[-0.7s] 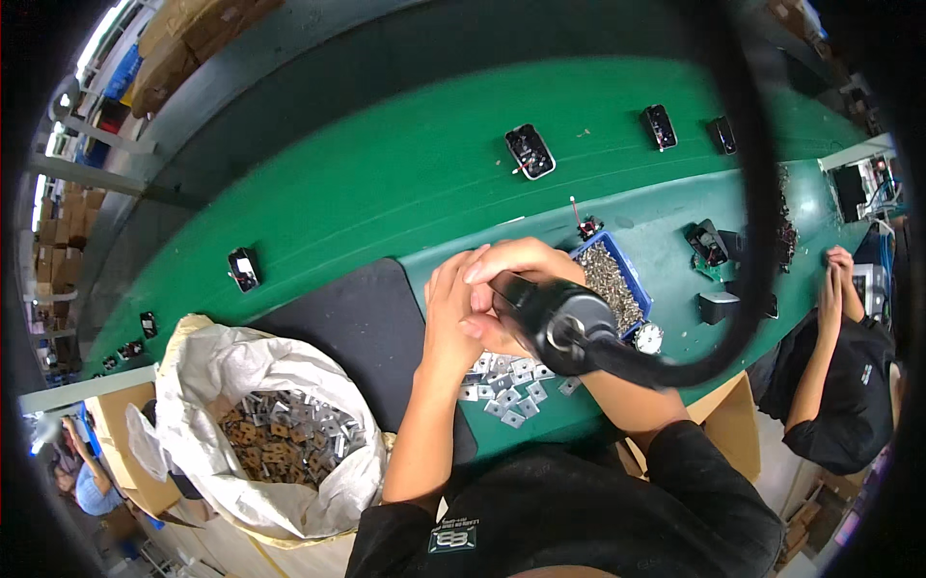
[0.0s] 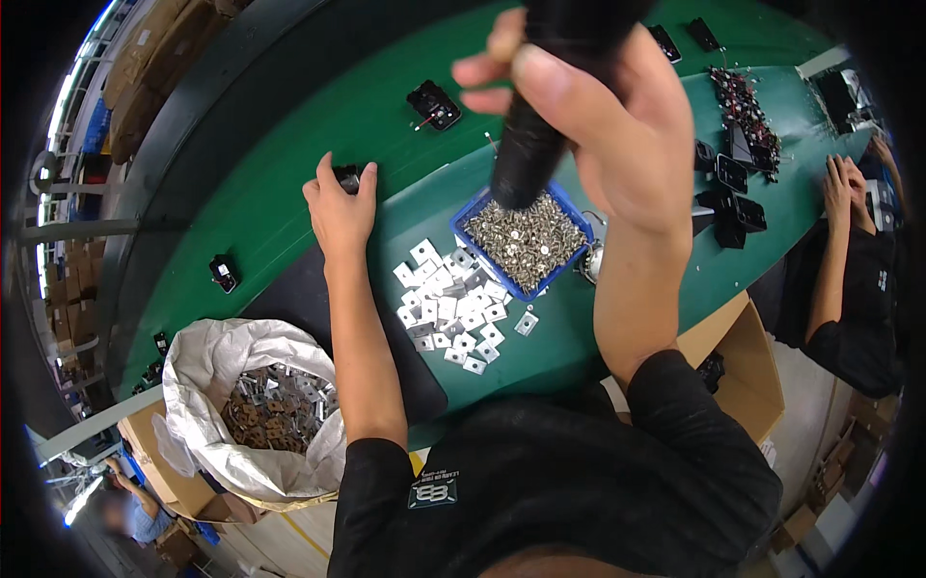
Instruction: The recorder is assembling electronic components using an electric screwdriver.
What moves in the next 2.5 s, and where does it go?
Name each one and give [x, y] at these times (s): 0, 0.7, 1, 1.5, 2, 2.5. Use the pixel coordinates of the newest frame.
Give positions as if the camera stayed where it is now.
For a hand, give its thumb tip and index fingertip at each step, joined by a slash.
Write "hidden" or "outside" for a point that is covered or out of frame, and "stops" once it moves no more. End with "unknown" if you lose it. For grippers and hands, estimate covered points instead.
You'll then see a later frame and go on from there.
black electric screwdriver: [553, 79] [618, 44] [666, 36] outside [679, 23] [605, 64]
black plastic housing with white rim: [347, 179] [331, 199] stops
black plastic housing with wires: [433, 105] [433, 105] [433, 105] [423, 114] [414, 122] [429, 215]
small square metal plate: hidden [400, 278] [377, 221] hidden hidden hidden
left hand: [371, 172]/[327, 158] [407, 287]/[390, 276] [375, 229]/[368, 227] [396, 113]/[388, 94] [404, 121]/[389, 106] [430, 206]/[421, 187]
right hand: [499, 34]/outside [567, 45]/[557, 4] [648, 54]/outside [619, 48]/[605, 5] [640, 57]/[638, 16] [542, 82]/[546, 15]

